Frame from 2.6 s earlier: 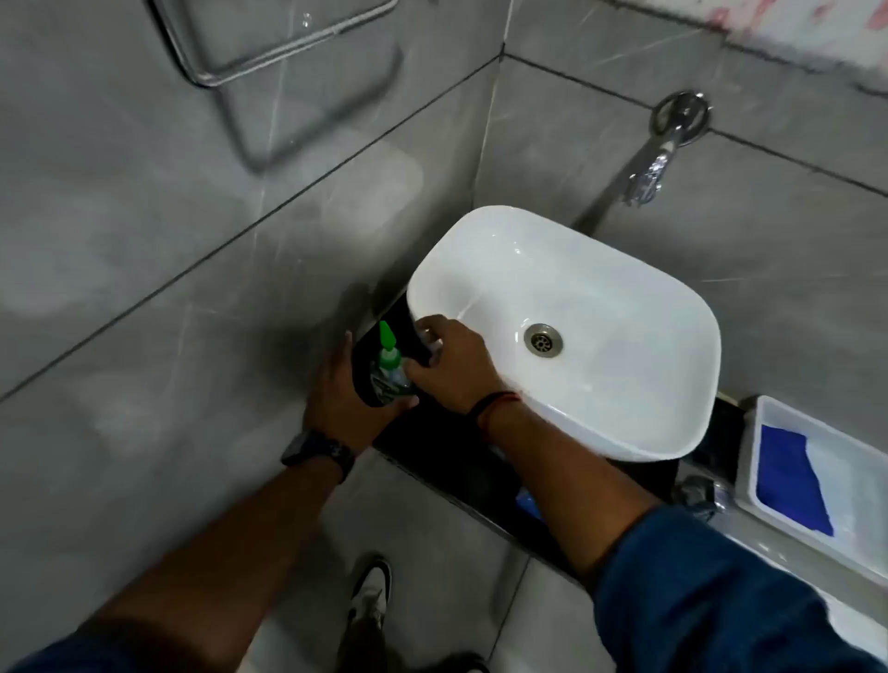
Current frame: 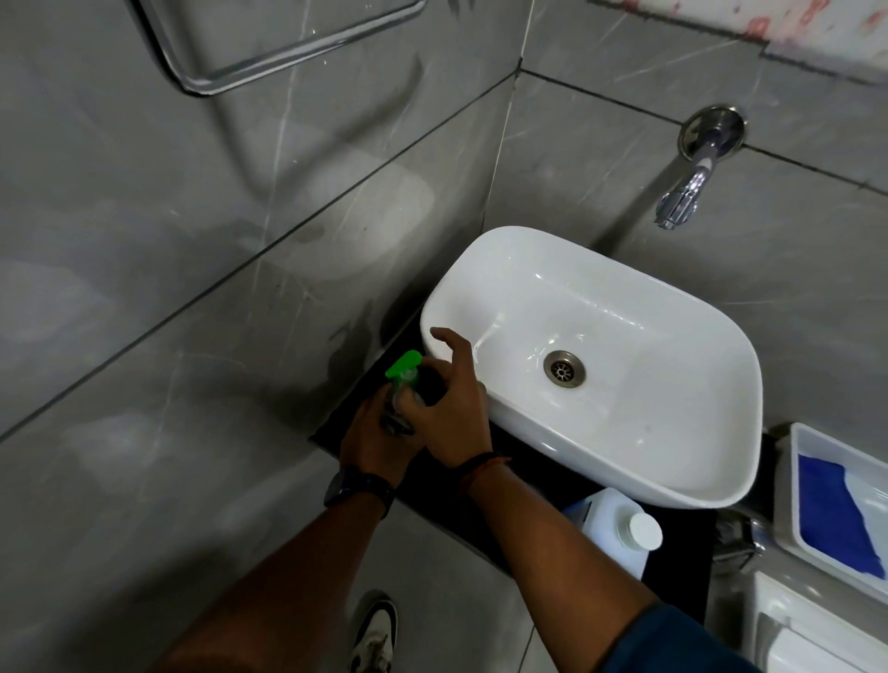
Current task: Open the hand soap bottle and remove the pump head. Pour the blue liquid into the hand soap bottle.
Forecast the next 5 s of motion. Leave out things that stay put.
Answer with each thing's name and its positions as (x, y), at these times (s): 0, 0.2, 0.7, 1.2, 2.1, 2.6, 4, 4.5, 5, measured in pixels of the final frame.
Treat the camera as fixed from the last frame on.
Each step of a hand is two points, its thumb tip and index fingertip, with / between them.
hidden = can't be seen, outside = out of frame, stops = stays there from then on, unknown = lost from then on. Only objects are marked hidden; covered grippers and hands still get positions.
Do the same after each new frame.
green pump head with tube: (405, 372) (433, 327) (465, 414) (457, 449) (457, 457) stops
large refill bottle of blue liquid: (613, 533) (613, 533) (613, 533) (613, 533) (716, 642) (667, 588) (659, 575) stops
small white screw cap: (642, 531) (642, 531) (642, 531) (642, 531) (642, 531) (649, 535) (525, 512) (523, 527) (521, 531)
left hand: (420, 426)/(399, 390) (436, 427)/(408, 393) (436, 432)/(394, 391) (437, 432)/(391, 386) (659, 567)/(639, 503) (665, 555)/(644, 522) (529, 523)/(522, 503) (518, 521)/(473, 488) (441, 427)/(388, 386)
right hand: (403, 390)/(430, 333) (422, 345)/(457, 299) (460, 434)/(475, 418) (463, 461)/(470, 430) (619, 594)/(648, 518) (590, 576)/(626, 503) (601, 576)/(632, 507) stops

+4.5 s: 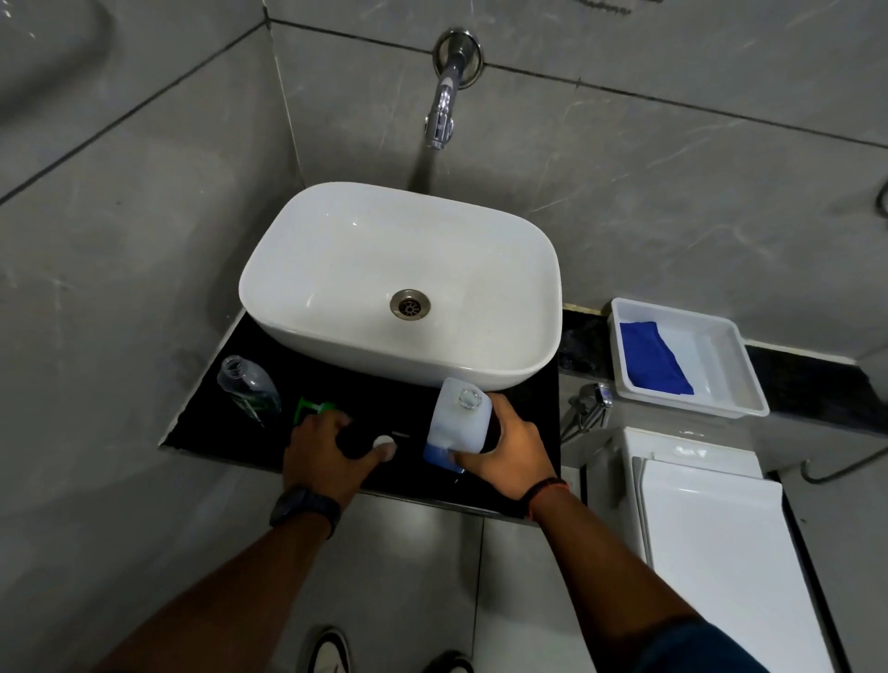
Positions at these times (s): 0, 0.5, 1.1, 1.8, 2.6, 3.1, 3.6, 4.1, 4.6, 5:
clear hand soap bottle with green label: (250, 389) (249, 383) (341, 329) (415, 305) (437, 301) (444, 305) (447, 308) (451, 309) stops
large refill bottle of blue liquid: (457, 423) (458, 426) (459, 313) (572, 312) (614, 311) (633, 310) (635, 311) (646, 310) (652, 310) (654, 311)
left hand: (383, 445)/(338, 432) (293, 389)/(227, 367) (387, 354)/(316, 297) (468, 338)/(383, 254) (490, 341)/(410, 252) (497, 348)/(418, 256) (497, 349)/(418, 255) (502, 350)/(423, 256) stops
right hand: (451, 459)/(470, 397) (451, 458)/(468, 398) (442, 331)/(476, 275) (536, 330)/(554, 261) (572, 329)/(575, 249) (587, 330)/(583, 248) (588, 334)/(585, 251) (601, 334)/(599, 249) (607, 336)/(602, 249) (611, 338)/(600, 248)

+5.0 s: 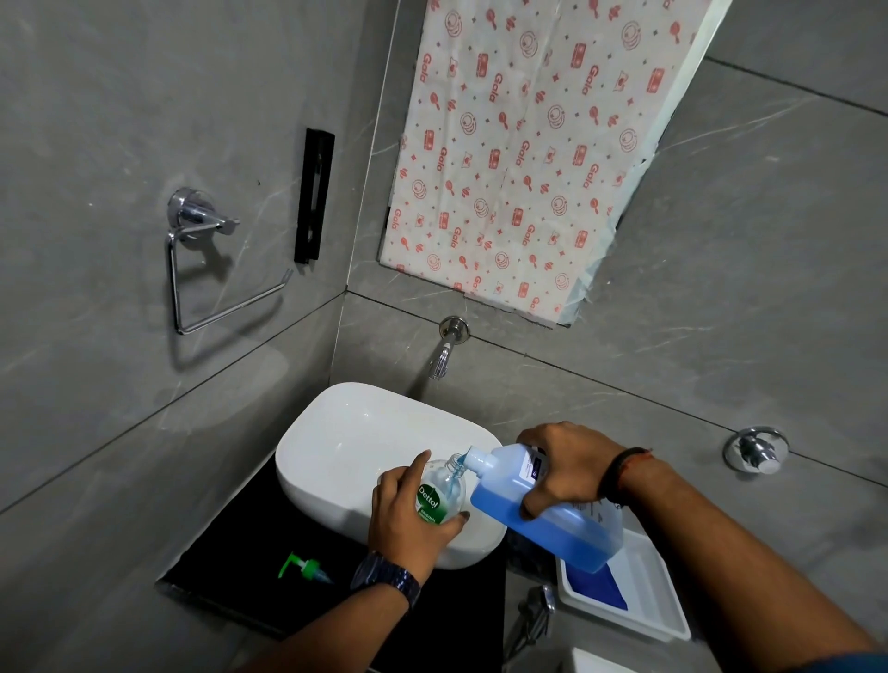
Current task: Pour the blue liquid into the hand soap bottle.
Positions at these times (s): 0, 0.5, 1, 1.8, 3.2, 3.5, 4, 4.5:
clear hand soap bottle with green label: (440, 490) (439, 488) (440, 488) (445, 481) (448, 473) (457, 450) (472, 396) (481, 381)
large refill bottle of blue liquid: (545, 505) (545, 503) (547, 503) (553, 495) (558, 487) (567, 467) (588, 420) (607, 398)
left hand: (467, 523)/(429, 456) (466, 521)/(427, 454) (468, 519)/(429, 453) (472, 511)/(433, 444) (478, 501)/(436, 436) (486, 480)/(447, 417) (504, 424)/(464, 360) (517, 410)/(474, 345)
right hand: (516, 512)/(517, 466) (515, 510)/(517, 466) (518, 510)/(520, 466) (520, 502)/(522, 458) (525, 490)/(527, 450) (535, 470)/(541, 435) (560, 418)/(569, 388) (570, 394)/(579, 366)

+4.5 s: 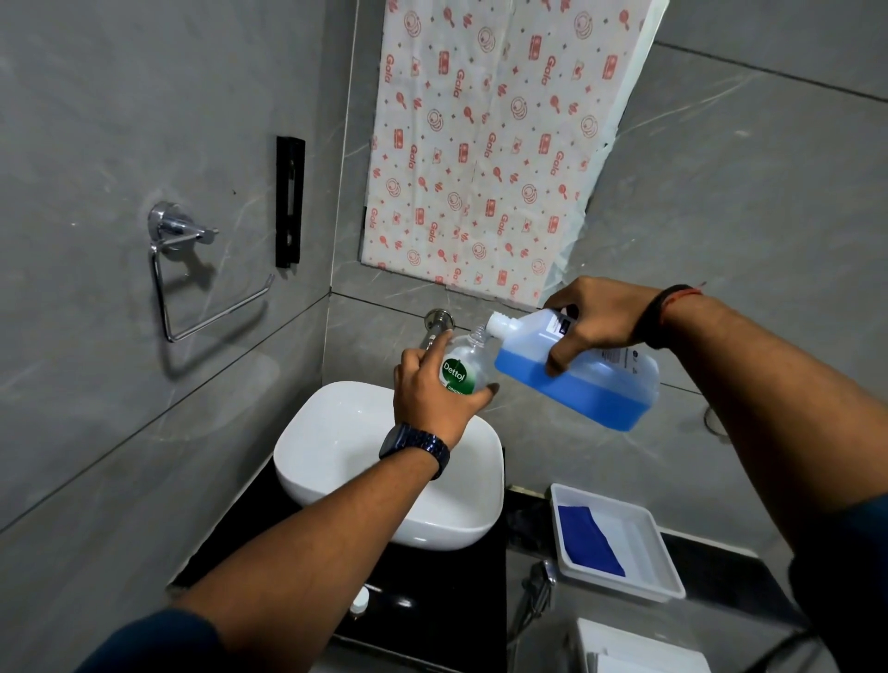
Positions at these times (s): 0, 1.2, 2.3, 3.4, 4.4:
large refill bottle of blue liquid: (576, 369) (585, 354) stops
right hand: (542, 368)/(549, 342) (544, 349)/(538, 320) (548, 356)/(544, 326) stops

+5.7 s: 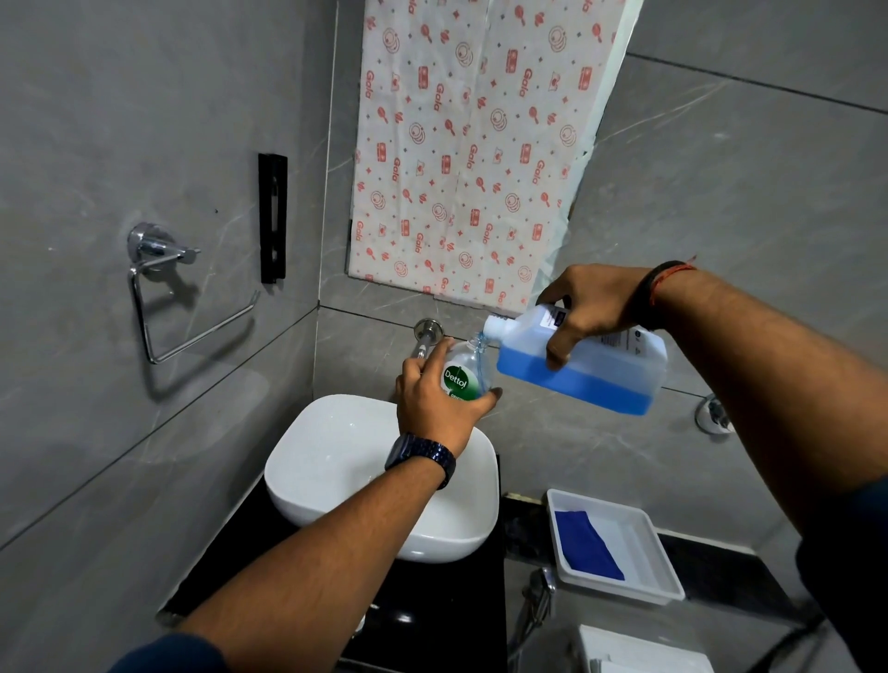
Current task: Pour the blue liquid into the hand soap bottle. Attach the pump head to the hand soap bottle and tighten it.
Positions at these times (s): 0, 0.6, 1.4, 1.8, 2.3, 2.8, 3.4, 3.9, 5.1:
clear hand soap bottle with green label: (463, 372) (466, 371) (461, 368) (458, 367) (457, 368) (450, 369) (433, 376) (308, 473) (234, 559)
large refill bottle of blue liquid: (581, 359) (583, 358) (573, 358) (570, 357) (568, 355) (565, 357) (506, 381) (440, 508) (422, 581)
left hand: (501, 394)/(453, 338) (502, 394)/(455, 337) (494, 391)/(446, 335) (492, 389)/(444, 333) (491, 390)/(444, 334) (485, 391)/(437, 336) (467, 397)/(420, 350) (339, 484)/(297, 450) (267, 571)/(231, 539)
right hand: (542, 360)/(541, 333) (544, 360)/(542, 333) (533, 357)/(532, 332) (533, 357)/(534, 332) (526, 351)/(524, 325) (522, 353)/(521, 328) (494, 387)/(505, 352) (436, 528)/(450, 481) (356, 649)/(383, 662)

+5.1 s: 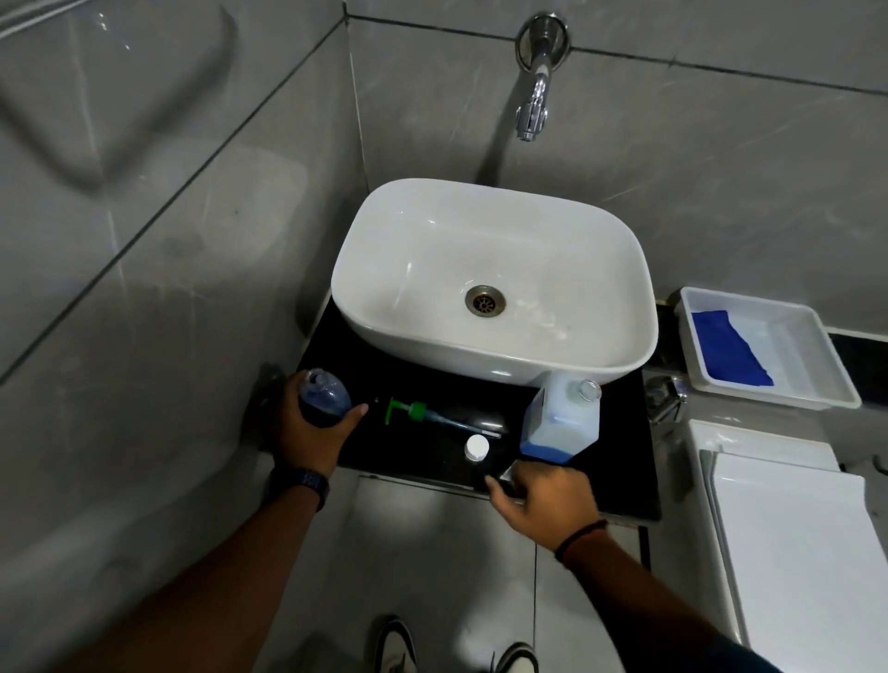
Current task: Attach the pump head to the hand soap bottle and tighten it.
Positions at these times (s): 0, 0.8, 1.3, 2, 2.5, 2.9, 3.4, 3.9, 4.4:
clear hand soap bottle with green label: (325, 397) (339, 399) (408, 372) (501, 309) (529, 300) (538, 322) (534, 316) (536, 320) (520, 309)
green pump head with tube: (412, 412) (368, 315) (457, 208) (544, 220) (585, 210) (610, 231) (612, 225) (599, 220) (577, 208)
left hand: (368, 409)/(315, 375) (382, 411)/(333, 373) (460, 391)/(401, 341) (554, 337)/(481, 255) (582, 332)/(516, 242) (578, 344)/(528, 257) (577, 351)/(526, 253) (581, 354)/(524, 259) (566, 345)/(502, 258)
right hand: (491, 488)/(527, 503) (366, 330)/(377, 308) (430, 245)/(448, 212) (504, 261)/(534, 226) (529, 251)/(582, 215) (540, 269)/(629, 205) (548, 268)/(648, 195) (543, 264)/(610, 183) (525, 244)/(557, 198)

